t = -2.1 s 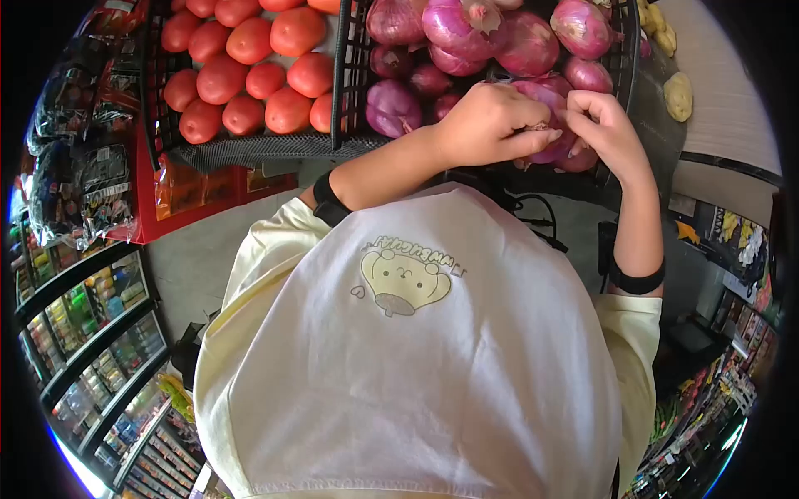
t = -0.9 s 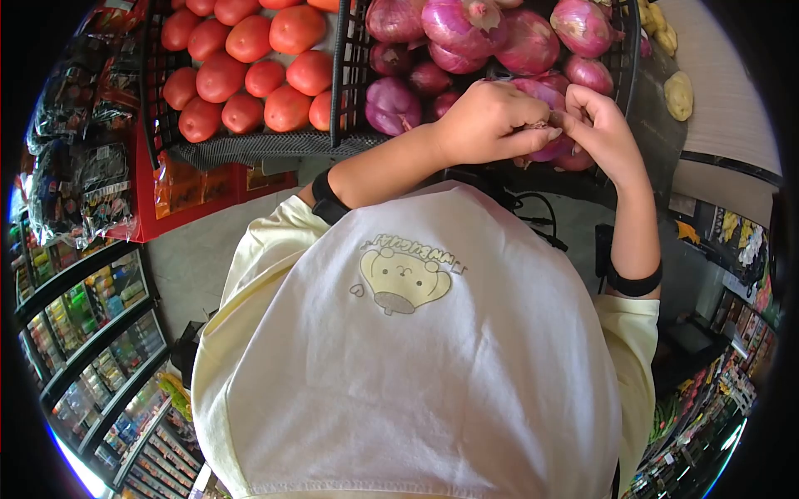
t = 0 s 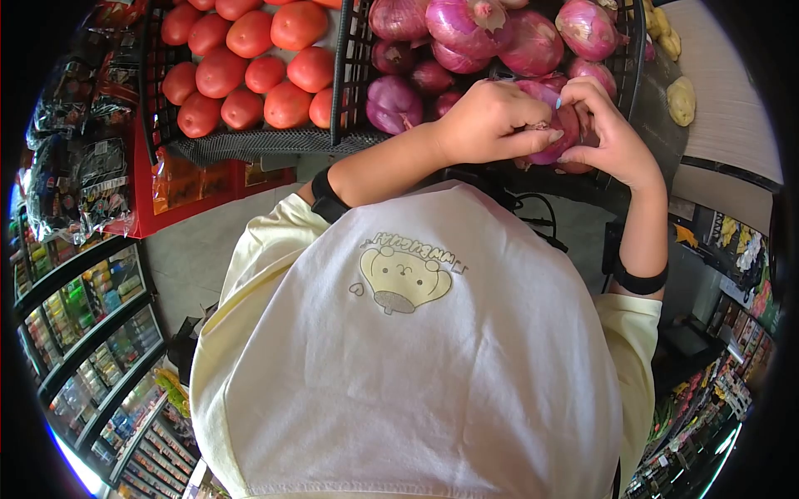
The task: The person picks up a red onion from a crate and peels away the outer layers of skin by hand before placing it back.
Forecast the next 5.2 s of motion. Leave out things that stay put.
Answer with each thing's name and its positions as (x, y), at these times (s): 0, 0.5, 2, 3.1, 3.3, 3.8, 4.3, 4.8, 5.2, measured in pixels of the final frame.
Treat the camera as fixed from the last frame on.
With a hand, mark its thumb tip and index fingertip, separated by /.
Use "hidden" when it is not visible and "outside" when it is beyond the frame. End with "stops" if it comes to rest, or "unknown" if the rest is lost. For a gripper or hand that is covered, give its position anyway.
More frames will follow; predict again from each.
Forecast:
left hand: (549, 141)/(537, 136) (552, 141)/(536, 137) (548, 121)/(528, 120) (544, 113)/(530, 112) (543, 109)/(523, 113) (539, 104)/(521, 108) stops
right hand: (563, 157)/(560, 104) (562, 157)/(564, 109) (570, 137)/(563, 94) (569, 123)/(575, 132) (582, 122)/(590, 132) (564, 125)/(576, 134) (563, 123)/(575, 135) (567, 123)/(574, 132) (569, 117)/(575, 124)

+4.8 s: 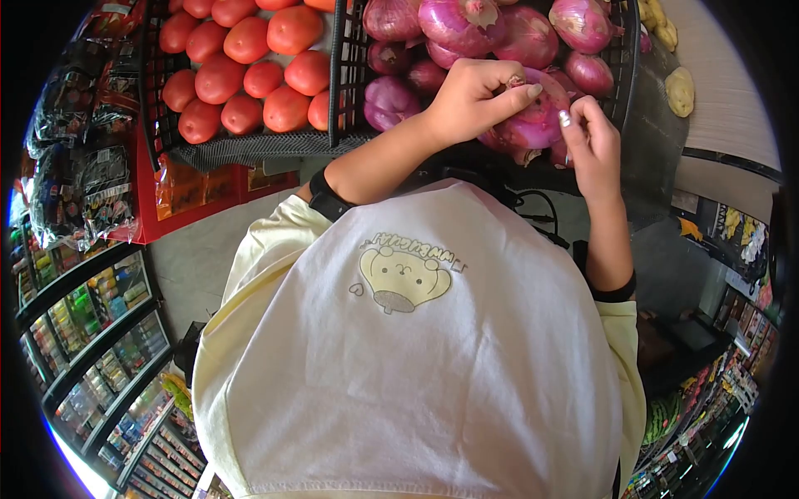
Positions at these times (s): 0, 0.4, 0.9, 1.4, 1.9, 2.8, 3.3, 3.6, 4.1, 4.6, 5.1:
large red onion: (532, 110) (531, 109) (531, 107) (531, 107) (546, 110) (549, 109) stops
left hand: (530, 93)/(516, 102) (532, 95)/(510, 103) (529, 88)/(510, 99) (522, 84)/(508, 97) (574, 103)/(560, 92) (541, 102)/(522, 104) (542, 103)/(523, 103) (539, 109)/(518, 111) (545, 130)/(526, 116) (542, 121)/(523, 109) (549, 123)/(523, 117)
right hand: (563, 116)/(571, 125) (565, 110)/(571, 117) (581, 106)/(588, 123) (576, 114)/(582, 121) (553, 105)/(559, 80) (568, 105)/(571, 96) (576, 106)/(579, 100) (588, 112)/(591, 103) (595, 110)/(596, 102) (587, 105)/(591, 98) (588, 105)/(592, 97)

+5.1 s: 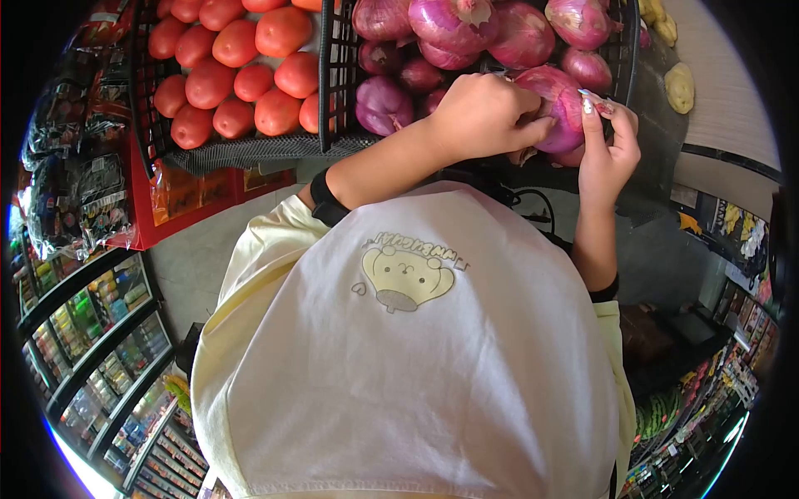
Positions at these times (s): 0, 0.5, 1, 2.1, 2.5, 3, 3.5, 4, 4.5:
large red onion: (549, 110) (546, 109) (548, 108) (538, 121) (546, 124) (534, 122) stops
left hand: (544, 125)/(517, 118) (540, 119)/(518, 122) (526, 118)/(514, 111) (511, 98)/(496, 93) (518, 108)/(503, 102) (540, 123)/(508, 151) (538, 126)/(511, 147) (539, 124)/(513, 114) (509, 102)/(502, 99)
right hand: (585, 106)/(589, 98) (580, 103)/(586, 97) (585, 100)/(589, 95) (557, 140)/(559, 131) (577, 136)/(584, 135) (548, 137)/(555, 136) (556, 134)/(563, 132) (558, 133)/(564, 130) (565, 134)/(570, 132)

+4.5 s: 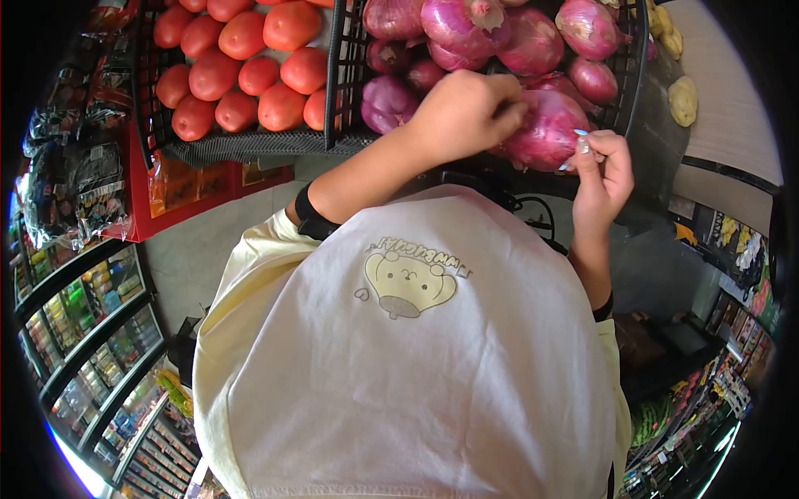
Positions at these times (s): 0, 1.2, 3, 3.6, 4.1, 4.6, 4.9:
left hand: (519, 109)/(512, 105) (552, 127)/(537, 117) (548, 118)/(535, 97) (480, 84)/(471, 76) (541, 115)/(521, 114) (528, 110)/(520, 107) (519, 106)/(520, 102)
right hand: (573, 143)/(578, 142) (587, 144)/(592, 144) (595, 143)/(599, 146) (607, 145)/(608, 148) (597, 147)/(601, 151) (603, 147)/(604, 150) (613, 148)/(612, 148)

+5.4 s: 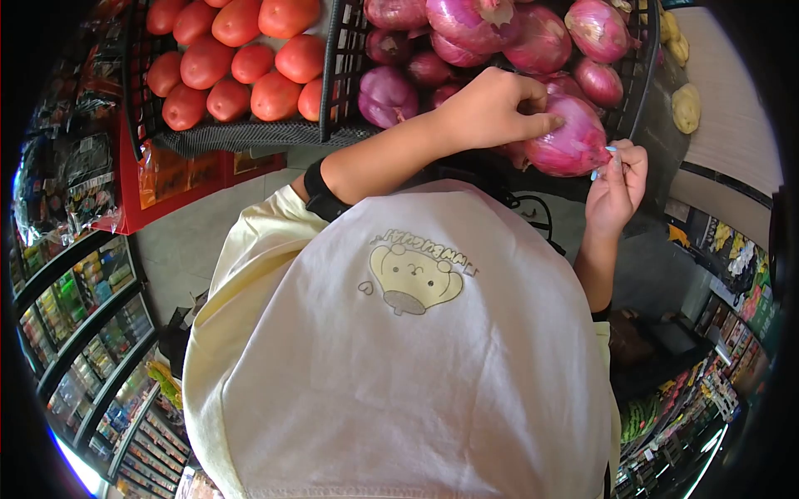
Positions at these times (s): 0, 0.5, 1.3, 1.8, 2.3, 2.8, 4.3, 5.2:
left hand: (558, 124)/(529, 125) (553, 123)/(526, 129) (548, 125)/(528, 127) (549, 134)/(523, 122) (545, 124)/(528, 115) (521, 105)/(517, 98) (494, 93)/(486, 86) (487, 87)/(474, 80)
right hand: (612, 156)/(614, 156) (611, 157)/(612, 155) (605, 159)/(608, 159) (606, 162)/(608, 162) (605, 162)/(608, 161) (611, 162)/(613, 159) (621, 158)/(621, 152) (629, 137)/(637, 134)

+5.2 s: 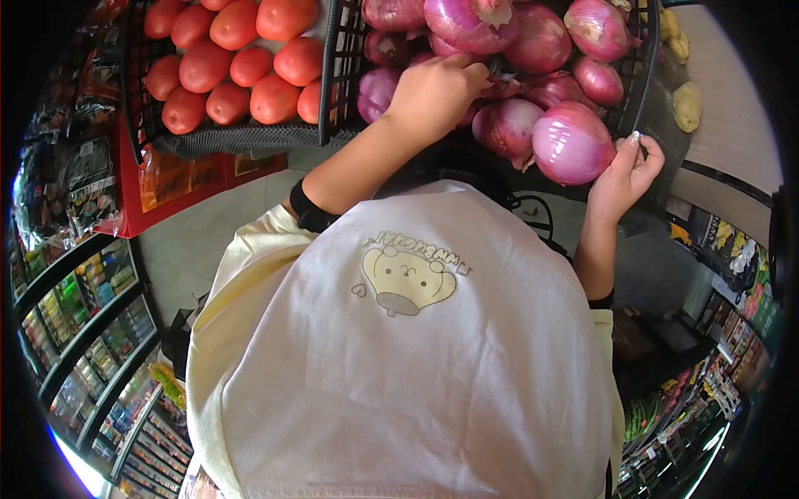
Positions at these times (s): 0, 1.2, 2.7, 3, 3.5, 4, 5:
large red onion: (573, 143) (551, 141) (551, 138) (552, 140) (545, 142) stops
left hand: (485, 88)/(472, 81) (569, 118)/(544, 108) (525, 89)/(509, 85) (498, 83)/(472, 80) (562, 117)/(536, 112) (536, 105)/(520, 102) (551, 112)/(529, 108)
right hand: (629, 137)/(637, 134) (607, 120)/(610, 104) (607, 125)/(615, 111) (612, 133)/(619, 121) (594, 123)/(604, 109) (599, 125)/(609, 111) (591, 117)/(599, 105)

